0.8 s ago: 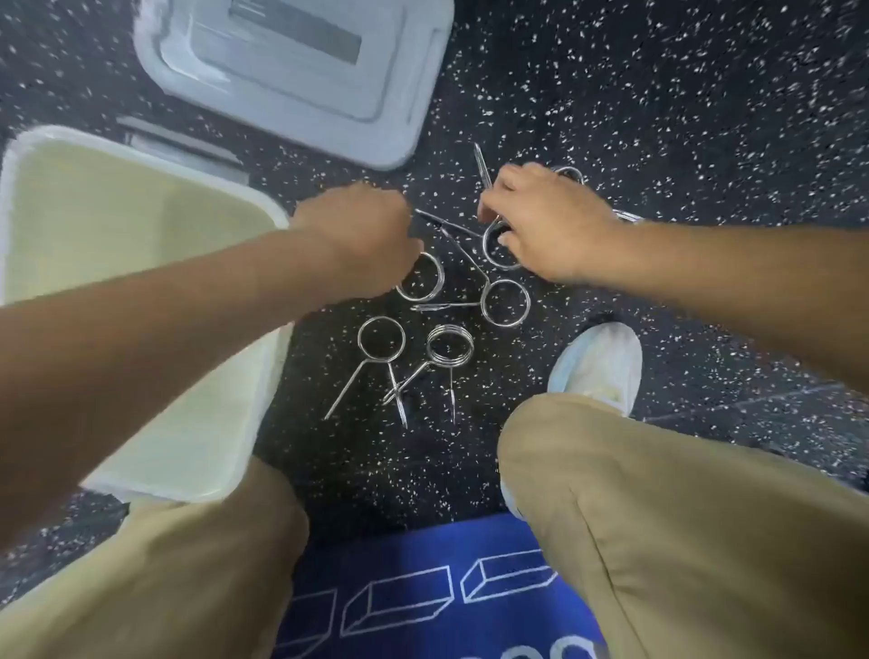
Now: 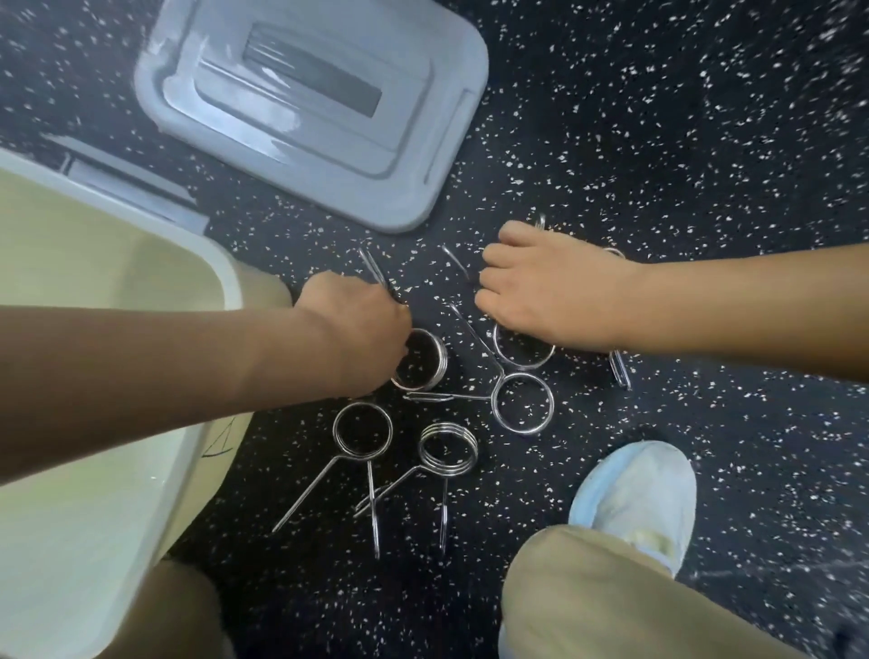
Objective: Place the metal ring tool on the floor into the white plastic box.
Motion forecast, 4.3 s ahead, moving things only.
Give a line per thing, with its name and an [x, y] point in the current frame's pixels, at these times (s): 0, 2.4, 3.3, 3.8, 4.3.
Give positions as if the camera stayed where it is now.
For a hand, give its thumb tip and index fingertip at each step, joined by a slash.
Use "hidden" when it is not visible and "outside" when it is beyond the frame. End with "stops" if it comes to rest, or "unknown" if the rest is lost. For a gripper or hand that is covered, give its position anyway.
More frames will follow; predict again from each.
metal spring collar: [417, 353] [118, 420] stops
metal spring collar: [520, 340] outside [150, 304] [122, 303] [136, 303]
left hand: [401, 330]/[374, 327] [75, 495]/[78, 476] [103, 496]/[86, 498] [81, 480]/[65, 493] [201, 460]/[168, 471]
right hand: [512, 285]/[522, 298] outside/[6, 258] [167, 297]/[184, 296] [110, 286]/[143, 304] [136, 261]/[227, 303]

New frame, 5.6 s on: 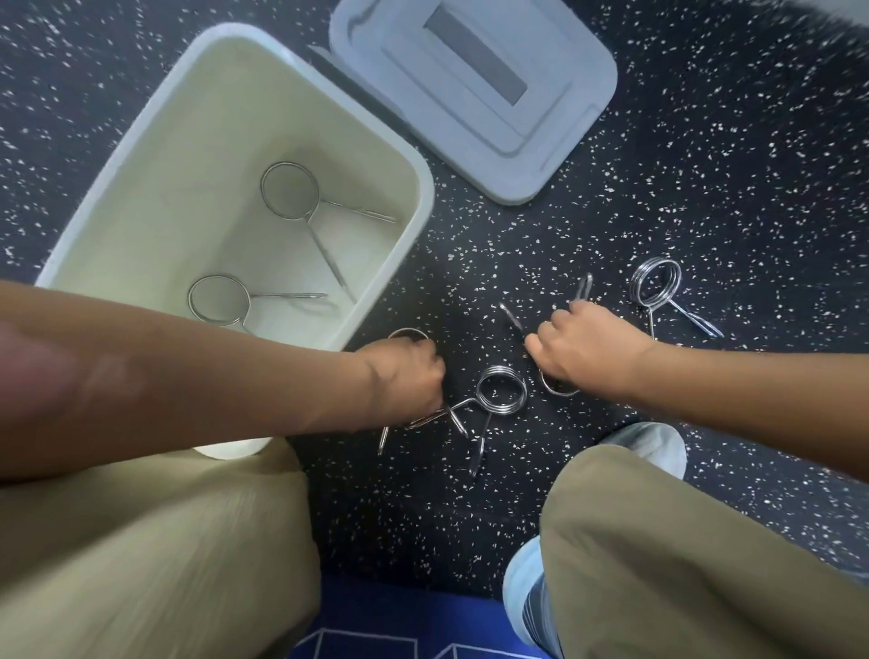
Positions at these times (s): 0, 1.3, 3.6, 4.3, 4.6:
metal spring collar: [410, 356] [461, 265] [263, 295] [247, 290] [247, 290]
metal spring collar: [557, 364] [576, 240] [300, 202] stops
left hand: [407, 384]/[413, 380] [462, 310]/[442, 326] [222, 309]/[242, 316] [404, 285]/[353, 284] [500, 365]/[466, 352]
right hand: [579, 348]/[568, 351] [581, 221]/[620, 268] [325, 208]/[332, 229] [362, 148]/[358, 183] [588, 101]/[566, 134]

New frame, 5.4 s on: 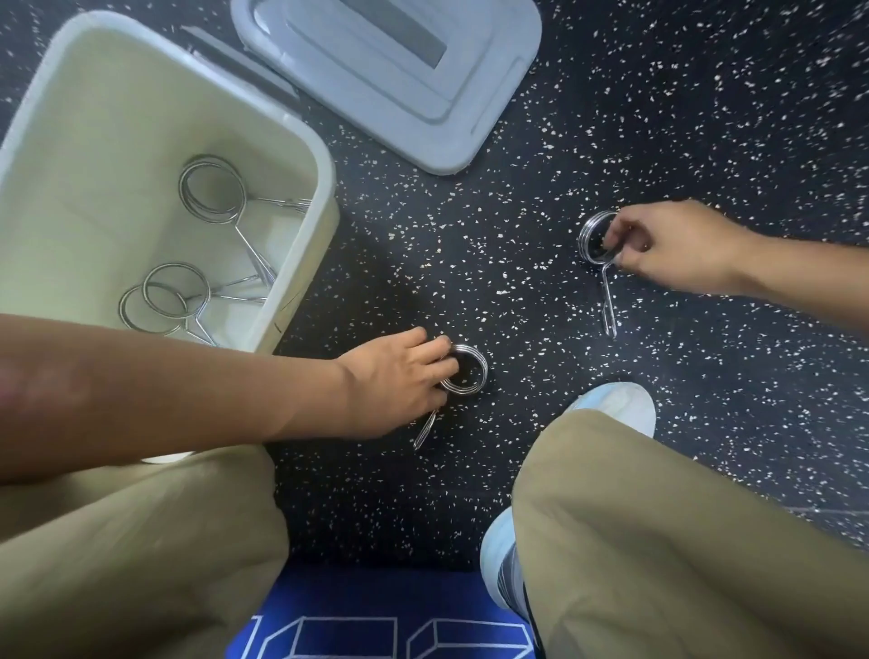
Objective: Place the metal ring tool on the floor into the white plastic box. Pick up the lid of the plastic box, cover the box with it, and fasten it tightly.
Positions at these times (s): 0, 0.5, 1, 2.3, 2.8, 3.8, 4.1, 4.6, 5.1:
metal spring collar: [456, 375] [437, 361] [410, 317] [150, 195] [174, 281] [160, 285] [152, 278] hidden hidden
metal spring collar: [603, 247] [594, 242] [582, 243] [318, 91] [118, 134] [205, 199] [200, 198] stops
left hand: [413, 404]/[437, 384] [431, 411]/[438, 376] [457, 367]/[421, 334] [210, 233]/[155, 255] [216, 321]/[192, 322] [212, 329]/[188, 304] [198, 319]/[172, 297] [167, 258]/[109, 249] [165, 243]/[123, 249]
right hand: [616, 258]/[608, 255] [585, 247]/[611, 247] [576, 247]/[598, 248] [313, 80]/[355, 110] [128, 138]/[170, 141] [212, 199]/[222, 199] [202, 194]/[215, 197] [122, 30]/[190, 47] [366, 24]/outside

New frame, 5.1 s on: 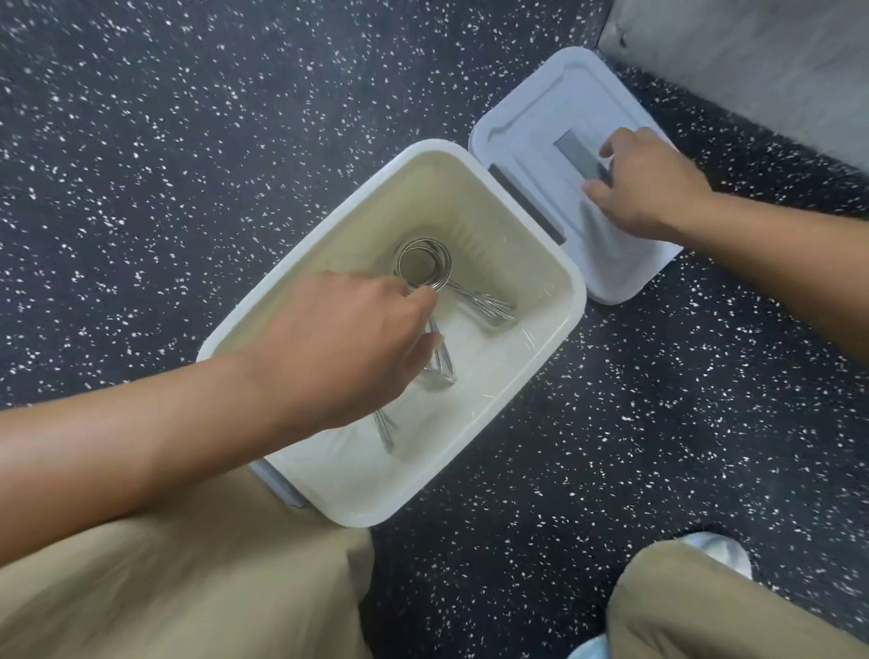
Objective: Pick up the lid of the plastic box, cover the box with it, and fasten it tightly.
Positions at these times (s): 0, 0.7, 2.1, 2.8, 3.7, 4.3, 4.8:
gray plastic lid: [587, 166] [594, 160] [411, 327] [389, 331] [397, 330] [399, 329] [399, 320]
left hand: [438, 329]/[398, 324] [442, 297]/[407, 287] [279, 197]/[237, 173] [327, 423]/[316, 377] [273, 413]/[372, 381] [278, 422]/[369, 379] [419, 391]/[412, 342]
right hand: [588, 178]/[610, 150] [613, 161]/[636, 139] [410, 336]/[391, 305] [403, 333]/[386, 304] [486, 204]/[499, 216] [482, 210]/[513, 201] [485, 209]/[514, 198]

